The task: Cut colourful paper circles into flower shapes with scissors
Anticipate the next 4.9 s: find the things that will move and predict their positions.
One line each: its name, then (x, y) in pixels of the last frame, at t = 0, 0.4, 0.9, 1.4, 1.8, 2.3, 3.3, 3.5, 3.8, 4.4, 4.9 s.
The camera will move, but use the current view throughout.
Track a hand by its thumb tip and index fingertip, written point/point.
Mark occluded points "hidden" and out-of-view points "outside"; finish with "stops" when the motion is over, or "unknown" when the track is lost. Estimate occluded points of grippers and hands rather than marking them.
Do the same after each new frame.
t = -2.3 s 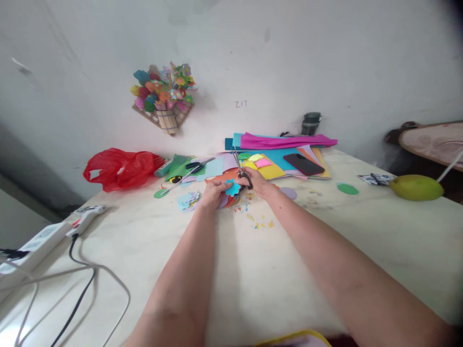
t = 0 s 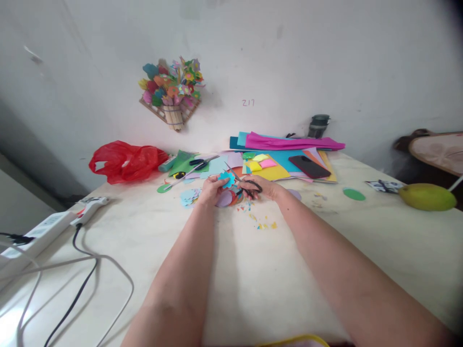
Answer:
right hand: (235, 186)/(243, 192) (236, 188)/(242, 193) (236, 192)/(245, 195) (237, 192)/(246, 195) (237, 193)/(246, 195) (239, 195)/(247, 197) (240, 198)/(242, 198) (239, 197)/(240, 197) (237, 196)/(238, 196) (233, 185)/(240, 191) (233, 183)/(238, 189)

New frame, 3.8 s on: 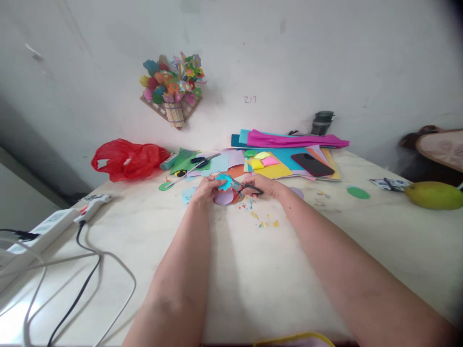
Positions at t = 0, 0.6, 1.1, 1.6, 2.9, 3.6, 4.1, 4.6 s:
black-handled scissors: (242, 186) (239, 180) (240, 180) (239, 178) (238, 178) (238, 178) (237, 180) (246, 177)
blue paper flower: (224, 182) (226, 177) (227, 175) (229, 172) (228, 171) (227, 171) (225, 173) (224, 174)
left hand: (229, 181)/(224, 183) (229, 176)/(224, 175) (231, 174)/(225, 174) (233, 170)/(227, 173) (232, 170)/(226, 173) (232, 169)/(225, 173) (228, 171)/(222, 173) (229, 173)/(223, 175)
right hand: (239, 194)/(240, 194) (235, 183)/(241, 189) (234, 181)/(240, 187) (232, 178)/(239, 184) (228, 177)/(238, 184) (226, 178)/(237, 183) (225, 184)/(235, 185) (238, 179)/(243, 178)

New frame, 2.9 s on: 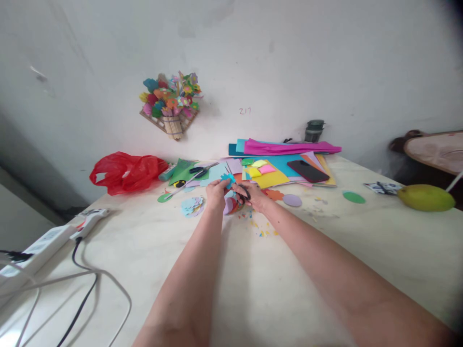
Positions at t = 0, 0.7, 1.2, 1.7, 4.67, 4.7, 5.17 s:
black-handled scissors: (237, 187) (237, 188) (236, 189) (245, 186) (251, 196) (251, 196) (246, 194)
orange paper flower: (275, 195) (275, 195) (275, 195) (275, 195) (244, 188) (244, 189) (235, 186)
left hand: (231, 179)/(226, 183) (231, 179)/(225, 183) (228, 181)/(222, 183) (228, 183)/(222, 184) (246, 190)/(238, 193) (245, 189)/(236, 193) (237, 185)/(231, 190)
right hand: (228, 186)/(238, 193) (226, 187)/(237, 192) (225, 193)/(234, 194) (237, 188)/(242, 187) (253, 187)/(251, 191) (253, 187)/(250, 191) (251, 195)/(247, 188)

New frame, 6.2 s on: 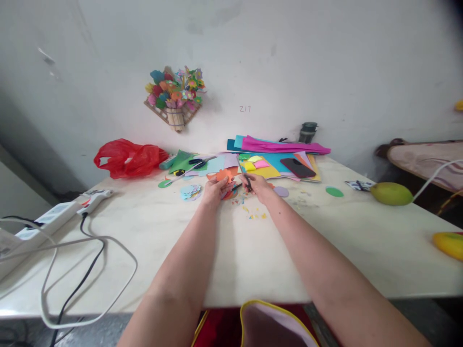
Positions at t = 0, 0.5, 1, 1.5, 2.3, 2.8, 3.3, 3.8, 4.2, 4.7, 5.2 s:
black-handled scissors: (245, 178) (240, 185) stops
right hand: (237, 177)/(240, 178) (231, 185)/(238, 190) (230, 189)/(237, 192) (231, 188)/(238, 192) (233, 188)/(239, 193) (234, 188)/(237, 193) (232, 191)/(236, 193) (232, 187)/(240, 192) stops

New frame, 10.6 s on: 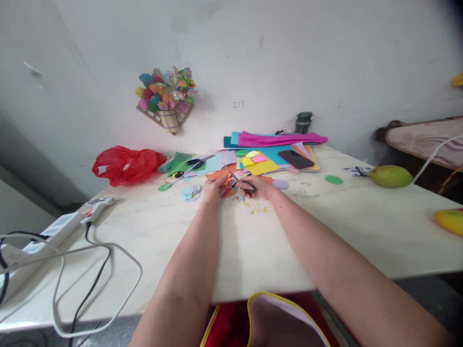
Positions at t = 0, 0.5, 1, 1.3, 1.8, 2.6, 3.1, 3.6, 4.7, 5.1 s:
black-handled scissors: (241, 181) (240, 182) (239, 182) (239, 183) (239, 183) (241, 181) (243, 181) (244, 172) (238, 181) (238, 182)
right hand: (233, 186)/(243, 190) (233, 186)/(243, 189) (232, 186)/(242, 189) (232, 186)/(242, 189) (235, 187)/(242, 189) (235, 185)/(242, 188) (236, 186)/(243, 187) (236, 180)/(241, 173) (230, 184)/(239, 188) (231, 184)/(238, 188)

